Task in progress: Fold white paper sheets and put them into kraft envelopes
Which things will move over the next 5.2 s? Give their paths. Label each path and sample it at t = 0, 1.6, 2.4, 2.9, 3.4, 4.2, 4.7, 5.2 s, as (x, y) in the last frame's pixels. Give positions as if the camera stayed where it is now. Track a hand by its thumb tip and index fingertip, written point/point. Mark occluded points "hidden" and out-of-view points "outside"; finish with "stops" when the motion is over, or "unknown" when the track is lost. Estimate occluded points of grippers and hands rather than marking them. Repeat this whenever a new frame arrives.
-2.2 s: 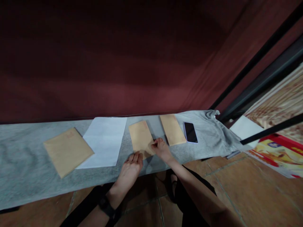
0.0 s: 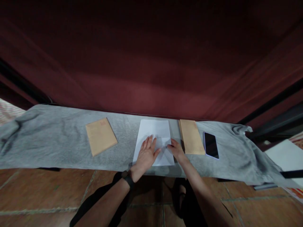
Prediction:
left hand: (160, 150)/(158, 141) (158, 132)/(160, 127) (141, 149)/(141, 142) (139, 148)/(136, 139) (133, 145)/(136, 145) (140, 143)/(138, 142) (155, 143)/(156, 134) (147, 139)/(144, 131)
right hand: (167, 146)/(165, 141) (159, 136)/(159, 130) (170, 145)/(166, 138) (176, 156)/(166, 146) (170, 145)/(168, 149) (171, 143)/(172, 136) (153, 136)/(152, 131) (157, 139)/(163, 132)

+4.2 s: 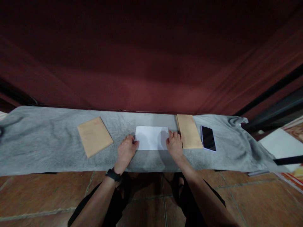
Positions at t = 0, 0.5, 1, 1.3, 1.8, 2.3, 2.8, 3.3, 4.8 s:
left hand: (137, 141)/(135, 140) (152, 140)/(153, 131) (143, 136)/(140, 128) (141, 136)/(137, 129) (154, 140)/(155, 131) (145, 137)/(142, 130) (143, 139)/(139, 130) (154, 147)/(153, 137) (141, 136)/(134, 129)
right hand: (169, 139)/(169, 132) (149, 133)/(149, 128) (154, 136)/(160, 128) (160, 137)/(166, 129) (150, 135)/(151, 129) (155, 137)/(161, 129) (162, 138)/(169, 130) (156, 143)/(158, 134) (158, 136)/(163, 129)

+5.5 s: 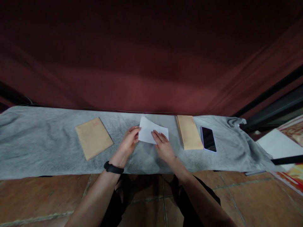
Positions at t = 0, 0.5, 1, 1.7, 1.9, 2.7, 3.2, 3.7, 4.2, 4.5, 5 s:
white paper sheet: (152, 132) (155, 134) (153, 141) (153, 140) (153, 141) (153, 141) (153, 141) (151, 140) (144, 141) (144, 143) (149, 145)
left hand: (141, 129)/(140, 129) (149, 140)/(147, 131) (143, 141)/(143, 132) (156, 143)/(152, 133) (151, 142)/(146, 133) (155, 147)/(155, 137) (150, 146)/(146, 136) (143, 139)/(141, 133) (140, 136)/(140, 131) (140, 139)/(139, 134) (146, 144)/(148, 131)
right hand: (154, 142)/(153, 131) (165, 135)/(166, 133) (155, 142)/(155, 134) (156, 142)/(156, 133) (159, 140)/(161, 132) (157, 143)/(158, 135) (167, 140)/(170, 134) (162, 136)/(157, 136) (146, 152)/(146, 142) (147, 153)/(146, 144) (157, 139)/(160, 131)

